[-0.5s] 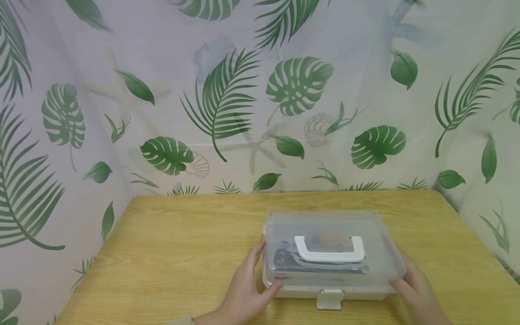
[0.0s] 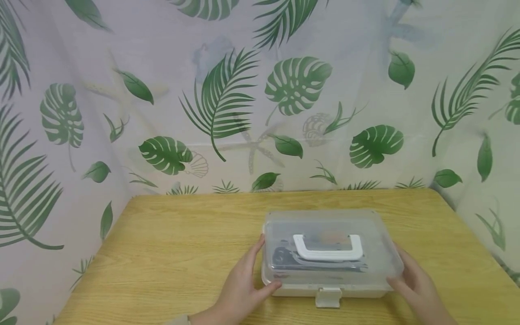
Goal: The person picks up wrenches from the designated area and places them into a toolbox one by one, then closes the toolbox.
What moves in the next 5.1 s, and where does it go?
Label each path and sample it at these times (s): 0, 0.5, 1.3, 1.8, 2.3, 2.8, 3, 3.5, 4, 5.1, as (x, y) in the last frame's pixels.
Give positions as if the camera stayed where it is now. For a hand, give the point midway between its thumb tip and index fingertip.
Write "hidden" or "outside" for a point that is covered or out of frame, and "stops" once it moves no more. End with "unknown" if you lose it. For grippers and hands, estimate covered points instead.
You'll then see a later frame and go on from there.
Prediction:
white toolbox latch: (328, 299) (328, 299) (328, 299) (328, 299) (328, 299) (328, 299) (329, 299) (330, 299) (333, 308) (335, 286)
left hand: (279, 249) (280, 251) (302, 266) (318, 266) (325, 264) (329, 264) stops
right hand: (385, 248) (385, 247) (361, 262) (351, 268) (347, 269) (346, 267) (345, 268) (346, 266) (347, 271) (348, 266)

